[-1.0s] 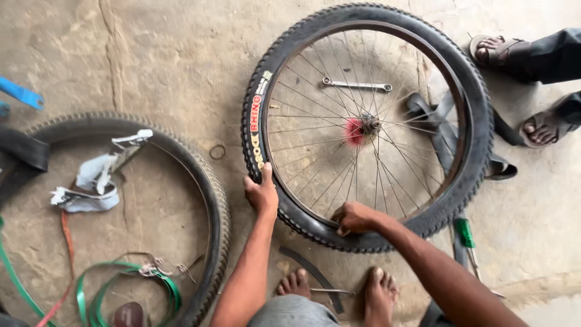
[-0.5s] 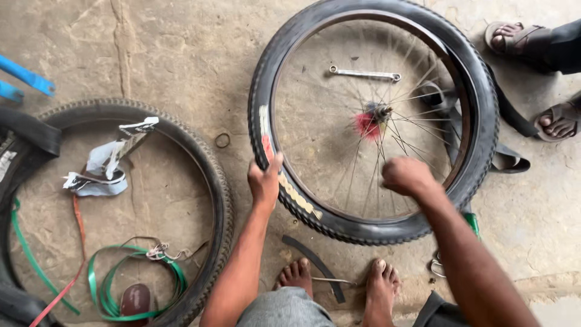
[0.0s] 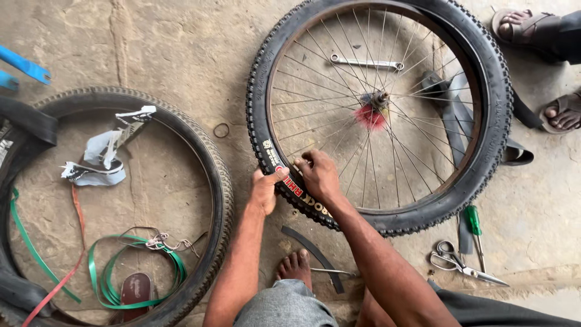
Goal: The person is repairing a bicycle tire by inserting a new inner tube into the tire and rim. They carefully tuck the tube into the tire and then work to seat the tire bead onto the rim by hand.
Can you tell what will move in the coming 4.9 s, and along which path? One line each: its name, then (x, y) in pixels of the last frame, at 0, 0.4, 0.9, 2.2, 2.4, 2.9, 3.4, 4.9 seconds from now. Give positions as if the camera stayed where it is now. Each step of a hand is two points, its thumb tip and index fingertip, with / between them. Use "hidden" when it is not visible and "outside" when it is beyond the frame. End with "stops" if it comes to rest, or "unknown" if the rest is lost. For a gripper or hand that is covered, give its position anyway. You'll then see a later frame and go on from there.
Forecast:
spoked bicycle wheel with black Bedrock Rhino tire: (379, 109) (379, 109) (378, 109) (378, 109) (379, 109) (378, 111) (369, 110) (366, 107)
left hand: (288, 169)/(281, 160) (287, 163)/(279, 155) (287, 162)/(277, 155) (280, 159)/(278, 150) (275, 150)/(277, 147) (287, 149)/(279, 147) (288, 159)/(271, 150) (285, 170)/(281, 161)
right hand: (300, 157)/(306, 156) (292, 149)/(296, 155) (297, 149)/(299, 153) (294, 154)/(293, 155) (291, 165)/(294, 152) (291, 169)/(294, 157) (348, 172)/(358, 165) (296, 184)/(297, 185)

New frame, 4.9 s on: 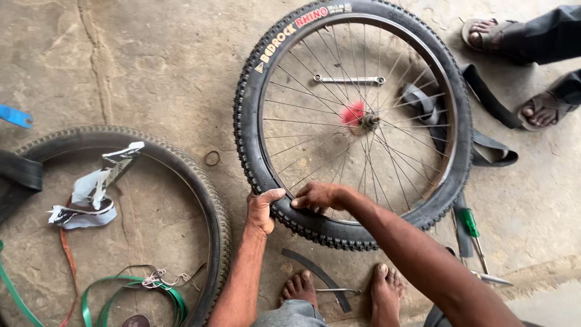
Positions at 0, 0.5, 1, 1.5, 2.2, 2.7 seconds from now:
left hand: (280, 193)/(275, 183) (268, 181)/(262, 178) (280, 189)/(272, 185) (268, 165)/(255, 159) (276, 170)/(248, 170) (281, 167)/(254, 166)
right hand: (292, 205)/(294, 205) (280, 198)/(285, 192) (317, 224)/(307, 214) (323, 226)/(314, 214) (338, 227)/(332, 218) (333, 270)/(331, 269)

